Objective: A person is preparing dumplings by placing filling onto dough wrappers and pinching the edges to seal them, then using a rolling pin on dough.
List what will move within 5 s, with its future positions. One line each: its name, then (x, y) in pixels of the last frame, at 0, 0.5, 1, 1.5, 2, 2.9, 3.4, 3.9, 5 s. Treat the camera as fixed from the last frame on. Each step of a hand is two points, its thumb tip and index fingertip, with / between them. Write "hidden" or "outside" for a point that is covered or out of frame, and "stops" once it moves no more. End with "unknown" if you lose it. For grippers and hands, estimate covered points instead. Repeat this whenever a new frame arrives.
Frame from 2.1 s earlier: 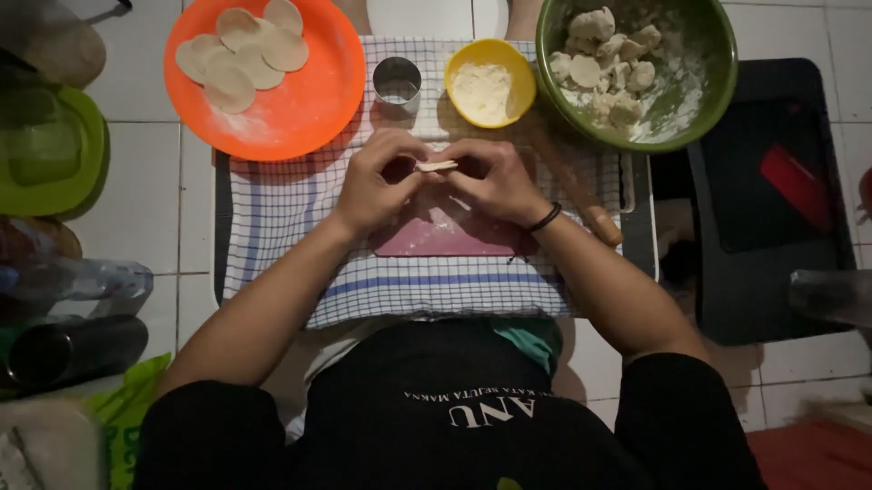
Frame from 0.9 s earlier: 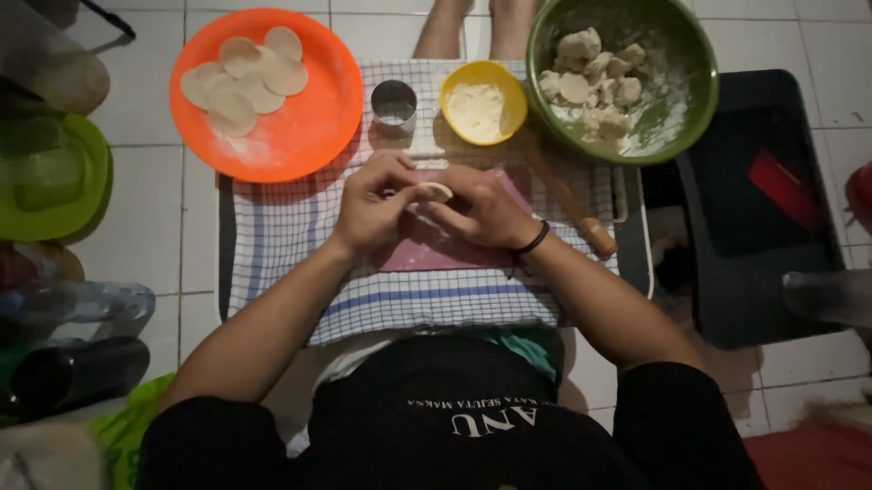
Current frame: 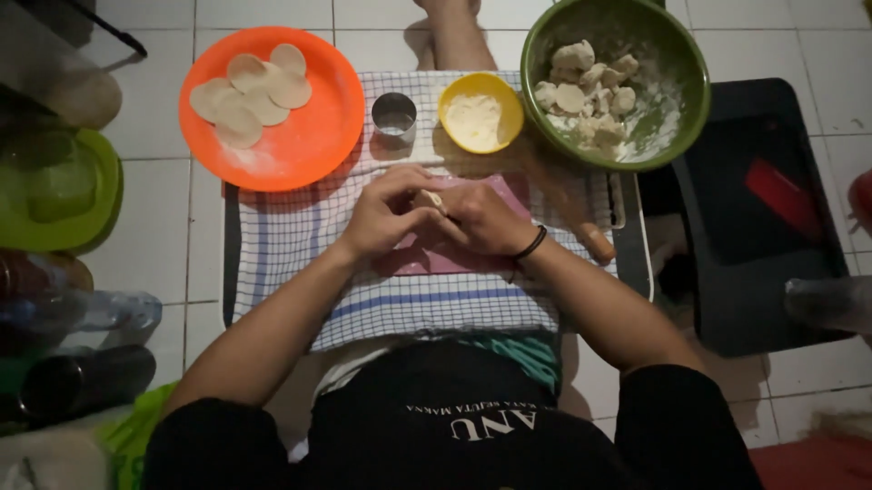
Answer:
left hand: (441, 216)/(438, 194) (430, 195)/(429, 197) (434, 200)/(423, 198) (426, 188)/(425, 194) (430, 192)/(428, 186) (421, 185)/(420, 195) (424, 184)/(423, 185) (437, 213)/(433, 198) (422, 186)/(419, 196)
right hand: (429, 215)/(446, 226) (425, 218)/(443, 223) (427, 212)/(442, 223) (426, 211)/(437, 225) (431, 204)/(442, 216) (421, 219)/(430, 215) (426, 216)/(444, 222) (425, 225)/(441, 229) (419, 234)/(438, 226)

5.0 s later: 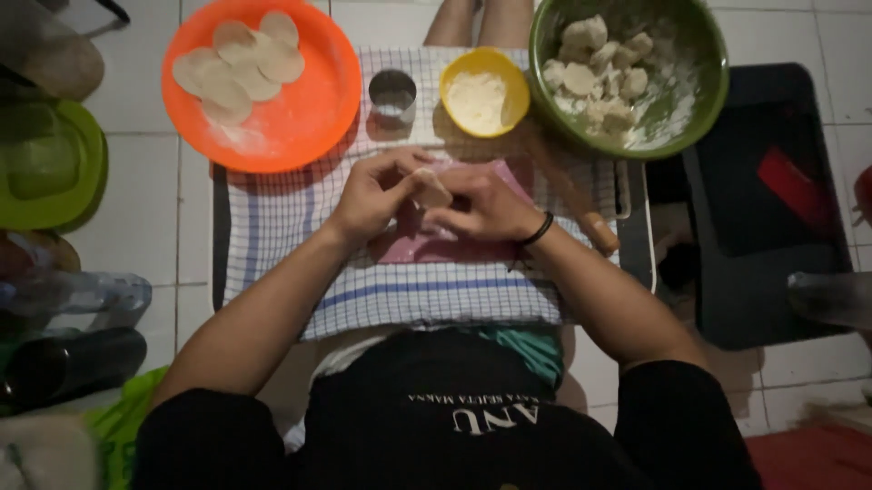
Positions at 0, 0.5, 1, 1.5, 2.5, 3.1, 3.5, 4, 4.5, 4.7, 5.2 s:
small piece of pale dough: (431, 189) (430, 174) (432, 175) (438, 185) (433, 187) (434, 191) (439, 158) (437, 175) (437, 176) (436, 186) (436, 185)
left hand: (427, 169)/(424, 179) (433, 181)/(431, 162) (435, 176)/(431, 169) (436, 178)/(433, 177) (429, 167)/(432, 167) (435, 176)/(438, 174) (424, 168)/(418, 137) (430, 168)/(432, 150) (436, 170)/(431, 151) (432, 174)/(427, 166) (443, 195)/(441, 169)
right hand: (424, 219)/(443, 211) (432, 194)/(450, 208) (427, 192)/(447, 212) (429, 201)/(451, 218) (433, 188)/(445, 211) (435, 184)/(448, 206) (453, 163)/(467, 191) (436, 180)/(461, 202) (431, 178)/(455, 202) (432, 187)/(456, 205) (433, 196)/(445, 201)

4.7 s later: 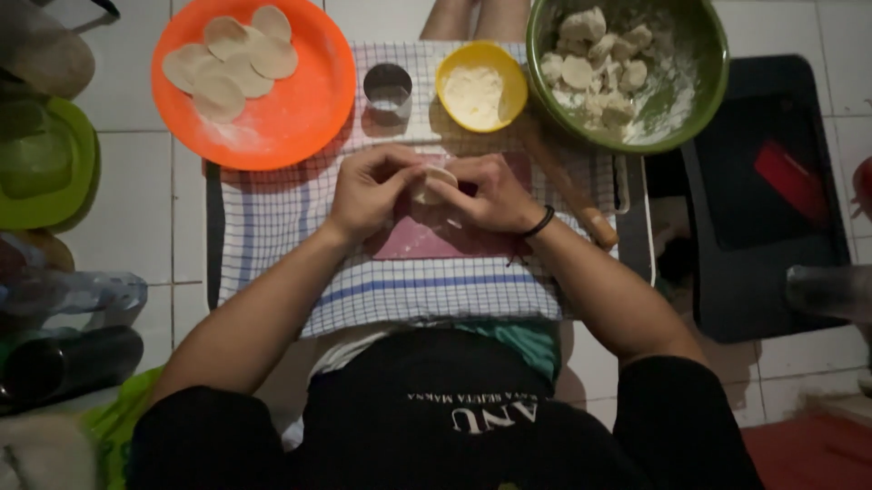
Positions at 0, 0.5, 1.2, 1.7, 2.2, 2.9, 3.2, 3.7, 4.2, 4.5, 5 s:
small piece of pale dough: (435, 184) (434, 183) (436, 174) (426, 148) (428, 163) stops
left hand: (430, 171)/(425, 163) (441, 193)/(439, 167) (436, 178)/(430, 160) (419, 155)/(397, 129) (436, 175)/(432, 145) (432, 169)/(433, 143) (429, 162)/(440, 157) (425, 165)/(429, 147) (428, 170)/(428, 155) (429, 169)/(427, 153) (425, 163)/(428, 142)
right hand: (430, 185)/(454, 202) (431, 194)/(443, 199) (429, 196)/(436, 196) (443, 160)/(452, 143) (429, 178)/(425, 147) (434, 172)/(433, 155) (432, 174)/(431, 156) (428, 185)/(427, 163) (443, 167)/(434, 159) (440, 168)/(428, 158) (435, 173)/(430, 152)

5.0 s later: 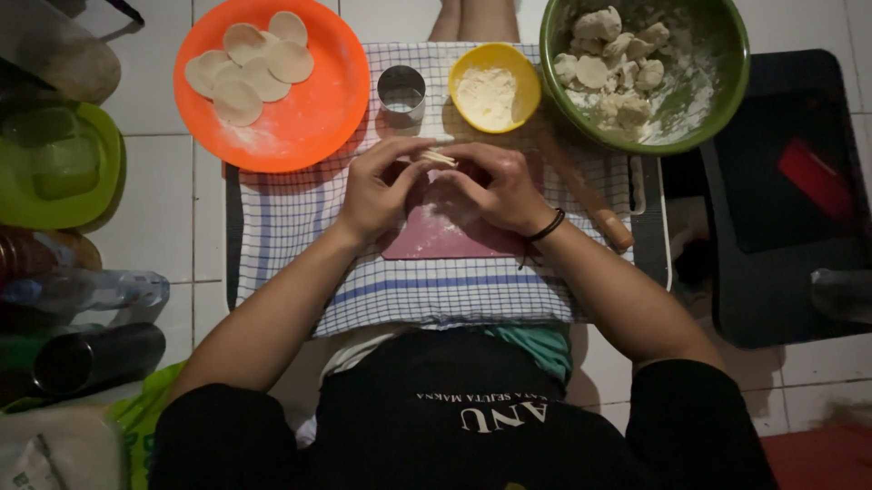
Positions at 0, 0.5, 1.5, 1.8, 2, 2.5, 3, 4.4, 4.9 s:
small piece of pale dough: (437, 158) (437, 167) (441, 184) (447, 179) (439, 181) (445, 179) (440, 175) stops
left hand: (434, 162)/(437, 141) (436, 169)/(439, 156) (443, 180)/(443, 176) (441, 179)/(445, 177) (445, 181)/(444, 159) (446, 183)/(439, 184) (446, 182)/(444, 165) (437, 172)/(444, 163) (441, 185)/(440, 165)
right hand: (444, 172)/(438, 151) (450, 165)/(443, 158) (442, 191)/(456, 203) (444, 187)/(446, 180) (445, 181)/(450, 187) (454, 176)/(445, 176) (455, 182)/(441, 175) (444, 190)/(454, 192) (451, 180)/(448, 179)

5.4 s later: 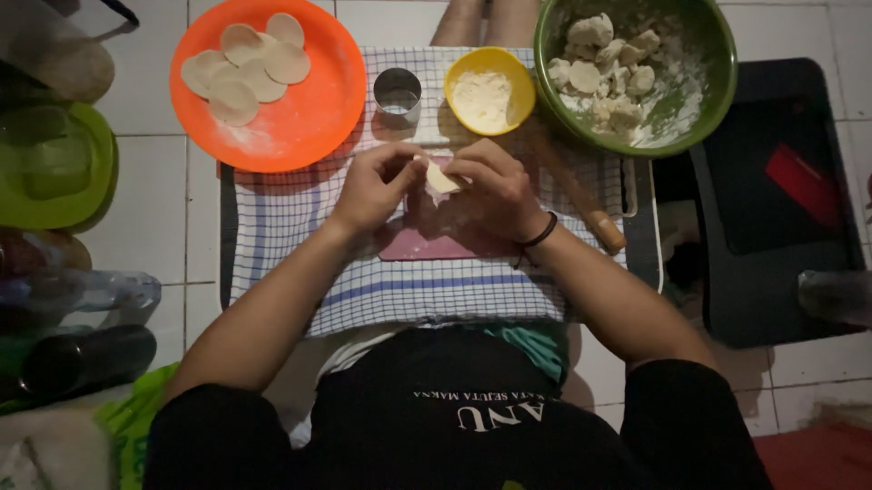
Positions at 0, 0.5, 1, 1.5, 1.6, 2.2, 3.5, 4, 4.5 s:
small piece of pale dough: (437, 178) (431, 171) (449, 172) (439, 176) (438, 179) (438, 190) (453, 180) (457, 182) (463, 182)
left hand: (424, 166)/(430, 158) (429, 163)/(423, 142) (442, 192)/(447, 162) (439, 180)/(437, 164) (434, 178)/(433, 166) (436, 184)/(436, 177) (413, 157)/(417, 157) (416, 166)/(420, 164) (414, 138)/(416, 128)
right hand: (447, 181)/(442, 169) (436, 189)/(436, 170) (445, 180)/(445, 160) (439, 178)/(440, 160) (440, 187)/(437, 164) (442, 192)/(448, 192) (446, 173)/(427, 166) (450, 183)/(433, 181) (459, 167)/(441, 167)

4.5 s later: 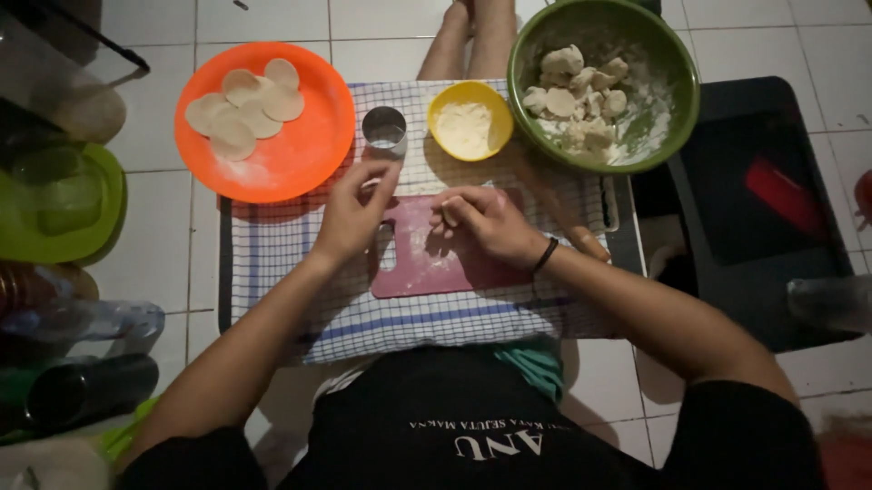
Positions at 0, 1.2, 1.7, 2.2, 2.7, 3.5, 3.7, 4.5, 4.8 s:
small piece of pale dough: (450, 215) (450, 234) (441, 220) (432, 205) (423, 204) (431, 198) (427, 199) (432, 209) (427, 214)
left hand: (400, 176)/(402, 167) (378, 151)/(416, 160) (378, 154)/(418, 165) (378, 156)/(419, 163) (379, 154)/(421, 161) (378, 145)/(420, 153) (380, 153)/(418, 160) stops
right hand: (445, 201)/(428, 202) (409, 231)/(444, 259) (421, 219)/(447, 257) (413, 232)/(414, 211) (417, 231)/(415, 197) (413, 218)/(403, 181) (424, 201)/(403, 169) (419, 227)/(406, 195) (425, 222)/(409, 212)

